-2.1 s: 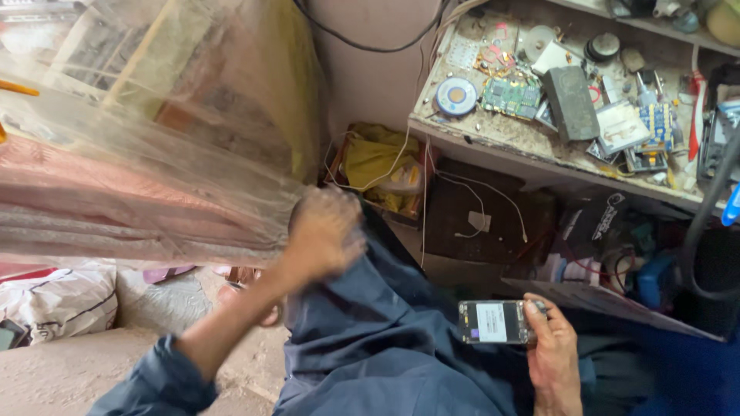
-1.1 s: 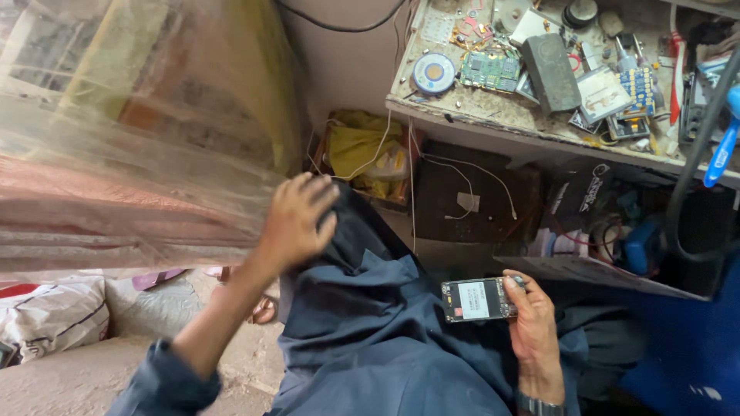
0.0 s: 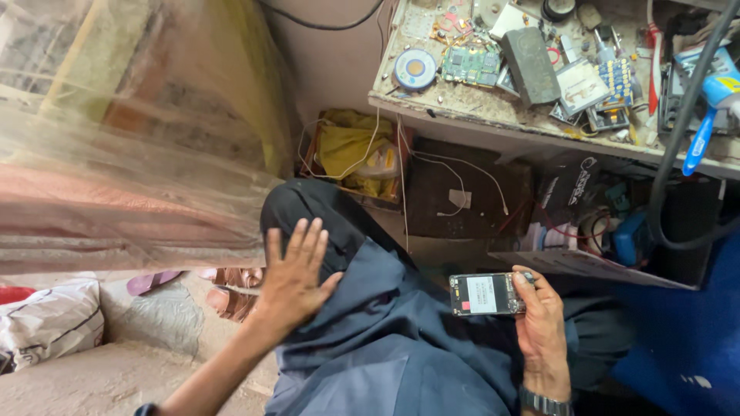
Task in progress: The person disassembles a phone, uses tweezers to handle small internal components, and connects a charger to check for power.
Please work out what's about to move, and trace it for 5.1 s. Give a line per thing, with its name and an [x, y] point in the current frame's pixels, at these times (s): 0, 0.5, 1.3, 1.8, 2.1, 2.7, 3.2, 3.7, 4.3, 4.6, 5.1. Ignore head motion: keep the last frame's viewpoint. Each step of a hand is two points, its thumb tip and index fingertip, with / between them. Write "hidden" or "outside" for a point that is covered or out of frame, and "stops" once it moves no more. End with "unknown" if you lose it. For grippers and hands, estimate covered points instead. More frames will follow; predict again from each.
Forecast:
opened smartphone with white label: [487, 294] [488, 293] [483, 290] [483, 290] [483, 293] [537, 291] [545, 303] [549, 300] [498, 270] [469, 269] [384, 210]
left hand: [342, 267]/[322, 221] [293, 177]/[304, 173] [297, 175]/[311, 173] [337, 281]/[344, 248] [325, 197]/[321, 183] [381, 285]/[376, 250] [407, 270]/[393, 246] [388, 292]/[385, 268] [437, 281]/[437, 266] [469, 277]/[478, 264] [393, 224]/[399, 193]
right hand: [519, 277]/[515, 268] [518, 277]/[515, 268] [514, 273]/[510, 265] [514, 273]/[510, 265] [518, 275]/[513, 267] [577, 284]/[575, 276] [586, 299]/[585, 291] [593, 296]/[589, 286] [541, 255]/[535, 242] [493, 244]/[486, 228] [474, 257]/[471, 243]

